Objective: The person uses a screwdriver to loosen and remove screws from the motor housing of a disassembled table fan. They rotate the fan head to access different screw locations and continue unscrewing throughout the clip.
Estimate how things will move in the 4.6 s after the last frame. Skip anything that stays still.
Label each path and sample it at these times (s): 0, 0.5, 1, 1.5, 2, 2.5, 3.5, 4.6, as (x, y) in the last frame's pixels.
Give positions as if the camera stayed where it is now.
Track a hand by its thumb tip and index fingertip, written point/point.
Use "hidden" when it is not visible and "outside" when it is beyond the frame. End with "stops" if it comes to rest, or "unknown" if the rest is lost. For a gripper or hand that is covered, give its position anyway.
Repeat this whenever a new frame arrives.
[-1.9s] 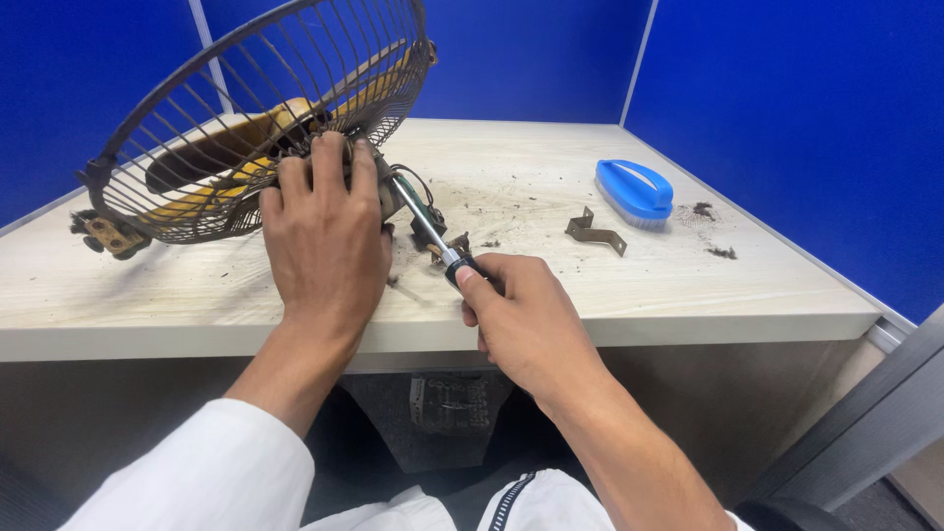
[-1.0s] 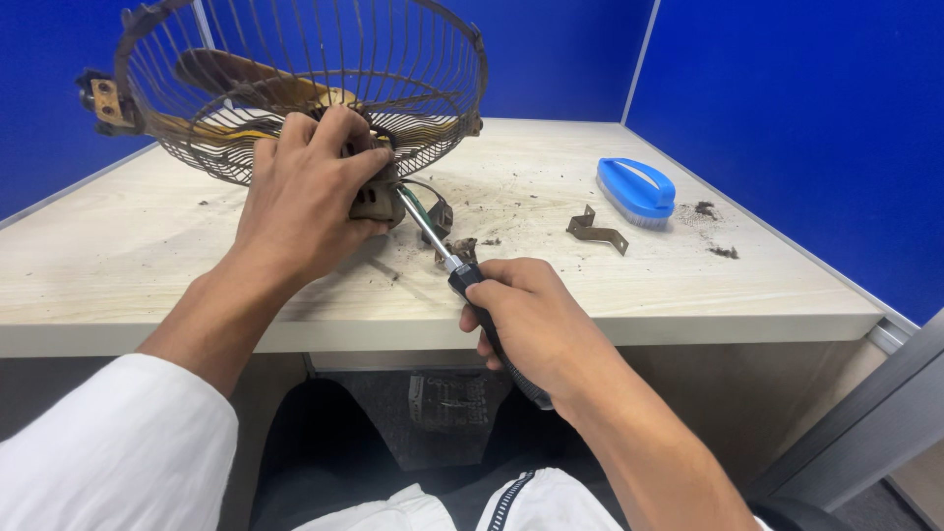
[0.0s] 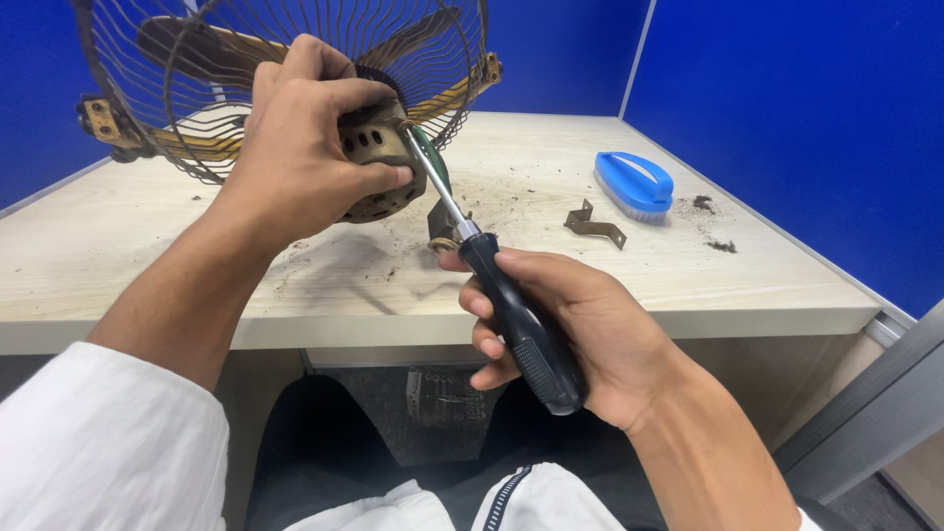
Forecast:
left hand: (403, 184)/(388, 103) (407, 186)/(386, 105) (402, 185)/(382, 102) (400, 184)/(374, 99) (400, 190)/(378, 102) (401, 197)/(376, 104) (409, 203)/(382, 112) (406, 210)/(381, 117)
right hand: (514, 252)/(455, 266) (482, 224)/(449, 289) (468, 264)/(455, 283) (507, 258)/(470, 286) (475, 271)/(482, 310) (475, 267)/(481, 303) (469, 274)/(467, 300) (465, 269)/(471, 299)

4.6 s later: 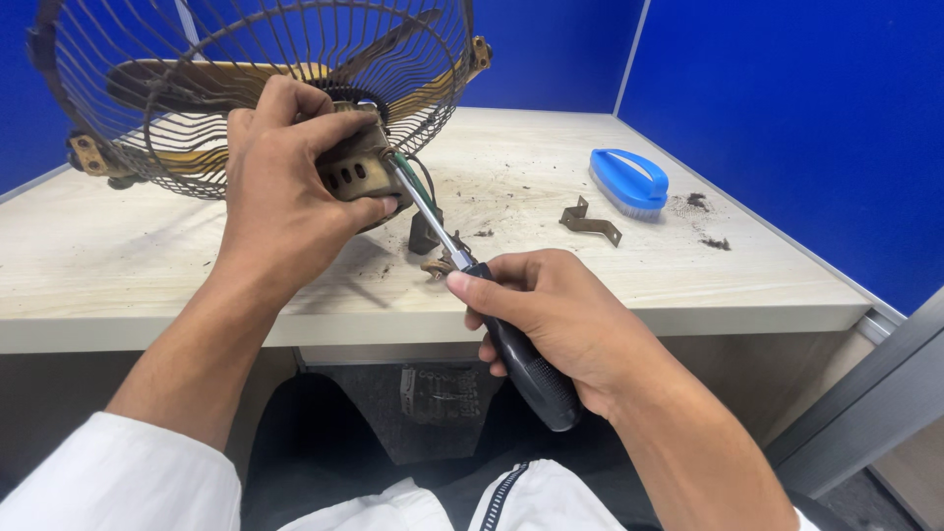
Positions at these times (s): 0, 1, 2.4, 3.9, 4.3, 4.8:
black-handled screwdriver: (472, 274) (457, 289) (453, 294) (462, 300) stops
left hand: (397, 219)/(372, 125) (402, 221)/(377, 130) (393, 228)/(375, 133) (398, 232)/(376, 142) stops
right hand: (458, 281)/(464, 310) (460, 270)/(442, 330) (432, 286)/(430, 315) (449, 263)/(435, 301) (427, 260)/(443, 289) (446, 257)/(446, 290)

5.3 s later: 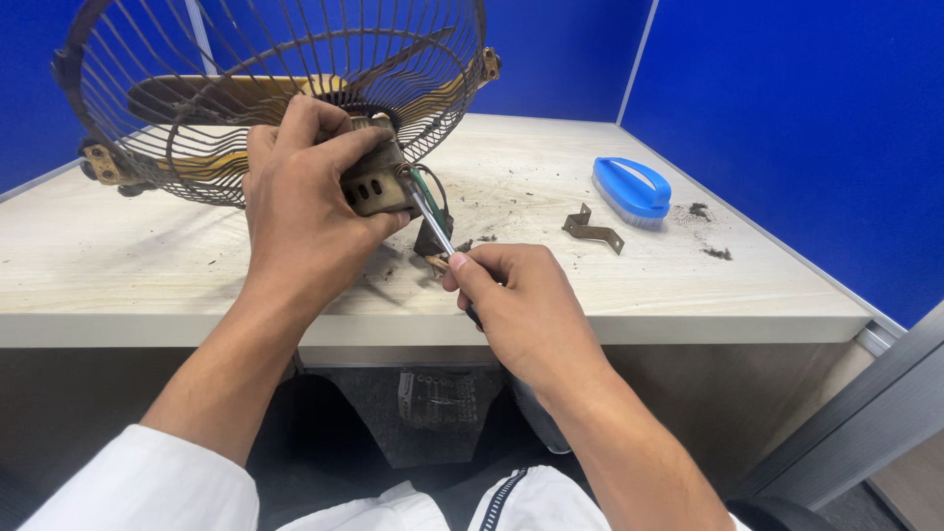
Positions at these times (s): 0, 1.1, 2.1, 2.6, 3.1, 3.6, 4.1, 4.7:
table fan head with wire guard and yellow blades: (338, 105) (337, 92) (334, 87) (333, 87) (331, 86) (328, 83) (313, 63) (308, 67)
black-handled screwdriver: (475, 296) (553, 161) (479, 247) (465, 284) (459, 280) (455, 239) (456, 205) (453, 213)
left hand: (407, 225)/(389, 138) (411, 220)/(388, 131) (405, 209)/(380, 120) (404, 209)/(376, 119) (403, 209)/(376, 119) (397, 199)/(372, 113) (387, 167)/(361, 98) (384, 169)/(352, 98)
right hand: (450, 256)/(443, 289) (544, 132)/(512, 141) (483, 290)/(486, 269) (472, 327)/(461, 332) (468, 323)/(454, 337) (467, 277)/(453, 297) (469, 244)/(462, 252) (467, 248)/(461, 262)

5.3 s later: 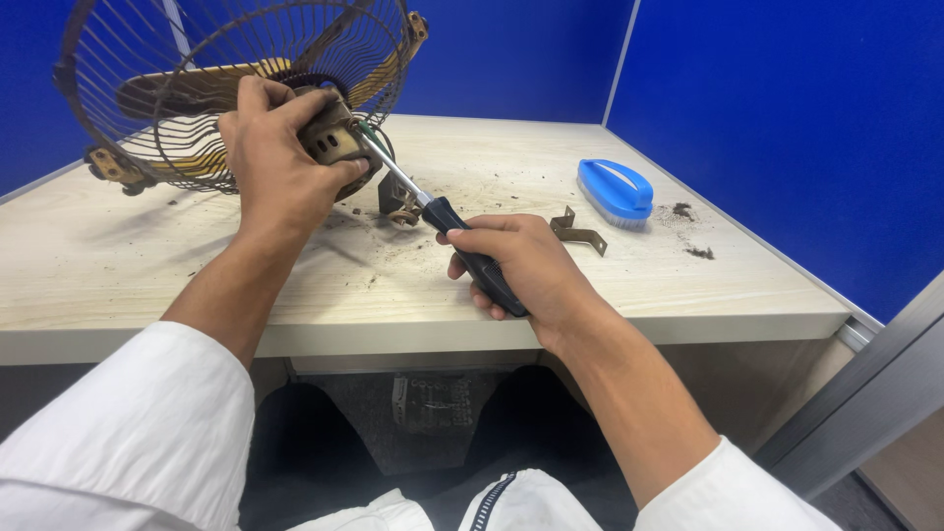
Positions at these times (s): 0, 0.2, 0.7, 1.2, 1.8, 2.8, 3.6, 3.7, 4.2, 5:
black-handled screwdriver: (434, 209) (434, 210) (442, 208) (441, 212) (457, 211) (451, 195) (447, 198) (446, 198) (441, 201) (436, 205)
right hand: (454, 234)/(446, 257) (454, 231)/(443, 257) (444, 234)/(467, 234) (448, 239)/(474, 242) (474, 224)/(472, 213) (446, 219)/(465, 232) (438, 221)/(451, 241) (438, 222)/(451, 243) (444, 219)/(460, 214) (426, 218)/(441, 212)

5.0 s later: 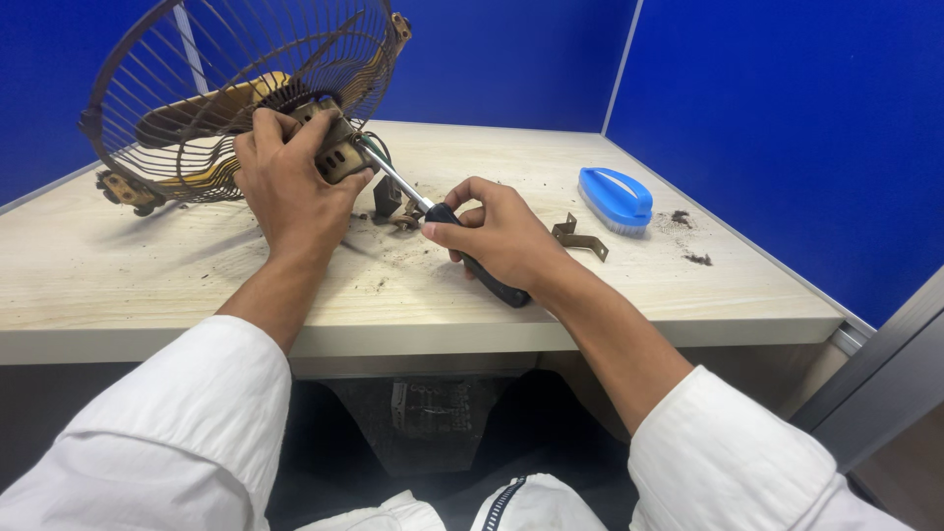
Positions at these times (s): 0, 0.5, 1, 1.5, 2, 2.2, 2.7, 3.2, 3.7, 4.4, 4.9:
black-handled screwdriver: (437, 214) (446, 209) (452, 204) (454, 207) (458, 208) (460, 209) (459, 210) (459, 213) (461, 208) (457, 218) (435, 214)
right hand: (427, 226)/(442, 220) (428, 219)/(453, 210) (457, 211)/(462, 206) (445, 211)/(456, 217) (471, 197)/(480, 243) (470, 206)/(469, 232) (466, 208)/(462, 221) (454, 235)/(458, 216) (444, 220)/(459, 209) (438, 202)/(446, 215) (426, 189)/(425, 213)

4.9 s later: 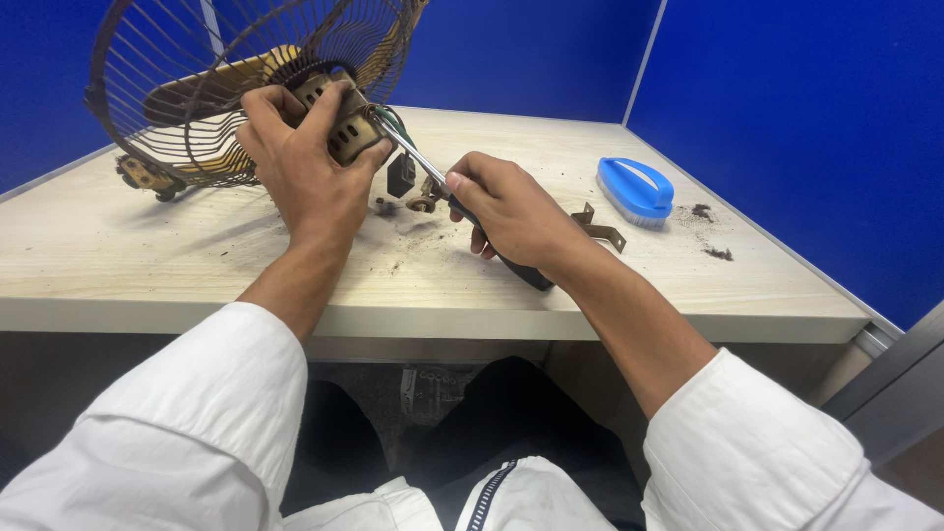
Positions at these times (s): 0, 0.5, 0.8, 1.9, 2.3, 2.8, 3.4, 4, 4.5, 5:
table fan head with wire guard and yellow blades: (299, 72) (302, 72) (297, 69) (281, 65) (278, 65) (281, 66) (289, 68) (300, 75) (308, 79) (309, 80)
black-handled screwdriver: (457, 199) (468, 187) (464, 186) (451, 184) (452, 178) (450, 183) (452, 189) (467, 190) (477, 200) (482, 191)
left hand: (399, 149)/(351, 95) (398, 152)/(347, 96) (392, 153)/(345, 99) (381, 138)/(328, 83) (377, 135)/(323, 84) (379, 137)/(327, 85) (384, 146)/(333, 88) (393, 159)/(348, 103) (395, 166)/(351, 110) (394, 167)/(356, 108)
right hand: (449, 173)/(446, 198) (464, 208)/(470, 174) (468, 209)/(465, 178) (482, 194)/(468, 219) (466, 206)/(475, 201) (463, 191)/(471, 211) (469, 196)/(473, 234) (464, 198)/(485, 203) (470, 222)/(498, 205) (461, 208)/(483, 213)

